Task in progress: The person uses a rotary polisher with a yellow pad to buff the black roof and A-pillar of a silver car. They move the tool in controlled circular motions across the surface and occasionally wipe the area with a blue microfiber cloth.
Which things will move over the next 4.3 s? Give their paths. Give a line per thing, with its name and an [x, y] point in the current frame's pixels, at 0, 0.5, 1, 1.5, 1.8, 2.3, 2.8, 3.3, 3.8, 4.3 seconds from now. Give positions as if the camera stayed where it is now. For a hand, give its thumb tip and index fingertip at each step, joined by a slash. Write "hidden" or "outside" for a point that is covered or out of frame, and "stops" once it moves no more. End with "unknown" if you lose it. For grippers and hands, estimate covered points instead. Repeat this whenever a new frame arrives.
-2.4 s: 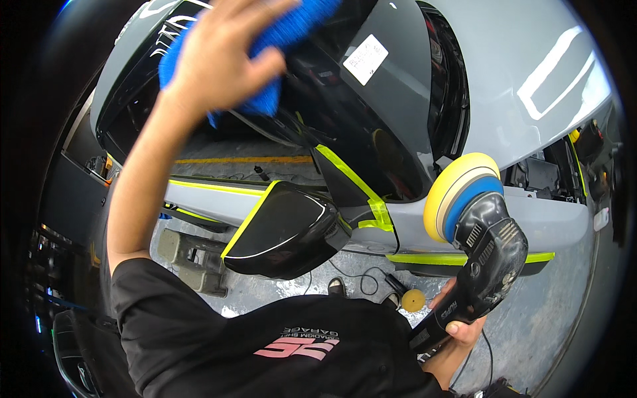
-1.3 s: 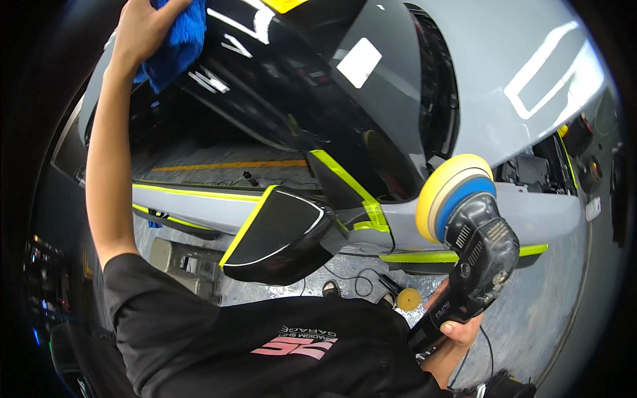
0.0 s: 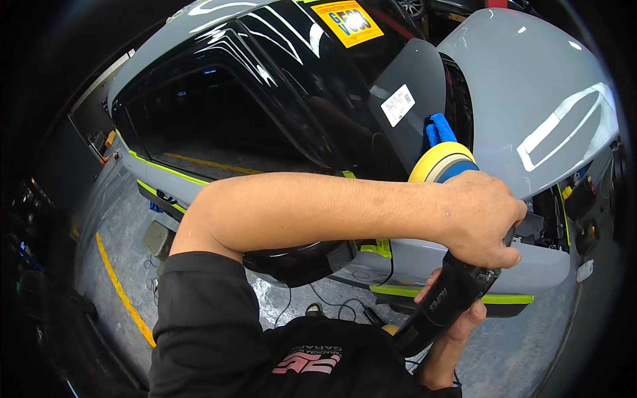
black rotary polisher with yellow pad: [466, 254] [444, 235] [434, 192] [436, 150] [421, 121] [422, 134] [400, 119] [324, 24] [267, 20] [276, 21]
left hand: [505, 256]/[498, 225] [488, 220]/[473, 191] [475, 141]/[461, 128] [460, 233]/[467, 190] [452, 211]/[452, 165] [443, 237]/[447, 196] [449, 112]/[449, 55] outside outside outside
right hand: [483, 301]/[441, 267] [475, 271]/[424, 242] [421, 305]/[408, 258] [437, 273]/[412, 238] [424, 255]/[404, 211] [418, 274]/[409, 228] [410, 259]/[402, 198] [322, 110]/[362, 52] [272, 102]/[334, 9] [277, 114]/[357, 29]

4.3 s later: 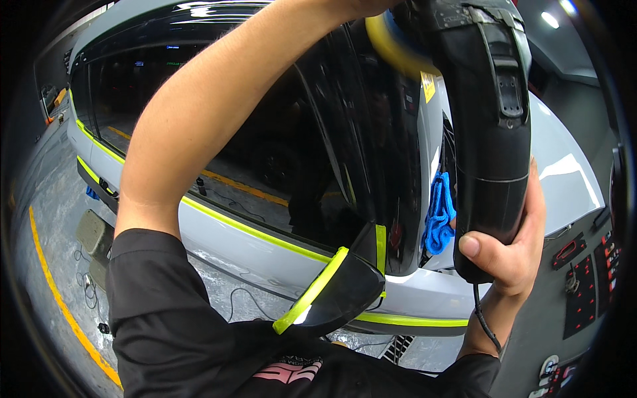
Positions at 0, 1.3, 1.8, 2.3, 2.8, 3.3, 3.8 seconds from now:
black rotary polisher with yellow pad: [480, 104] [471, 82] [460, 85] [461, 88] [447, 197] [464, 145] [446, 249]
right hand: [478, 232]/[489, 131] [467, 225]/[494, 128] [456, 223]/[483, 123] [452, 231]/[475, 145] [417, 312]/[434, 253] [430, 261]/[447, 184] [411, 324]/[411, 291]

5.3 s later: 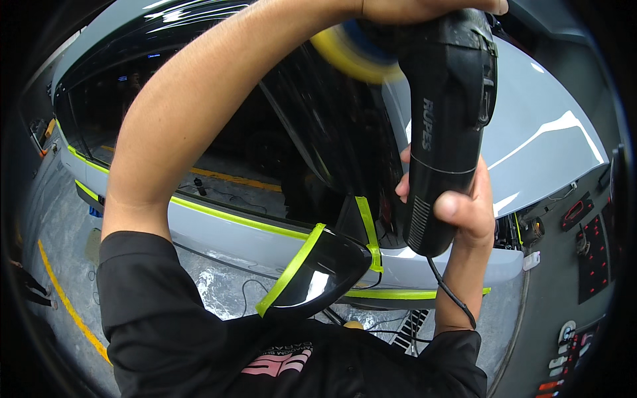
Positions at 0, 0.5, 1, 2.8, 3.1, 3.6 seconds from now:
black rotary polisher with yellow pad: [443, 95] [431, 233] [429, 271] [469, 268] [457, 207] [459, 241]
left hand: [500, 11]/[470, 2] [470, 225]/[464, 198] [465, 251]/[452, 234] [282, 375]/[279, 373] [273, 373]/[273, 374] [247, 369]/[247, 371]
right hand: [444, 204]/[425, 130] [454, 273]/[417, 235] [436, 300]/[418, 267] [467, 294]/[460, 252] [462, 231]/[445, 191] [467, 259]/[450, 231]

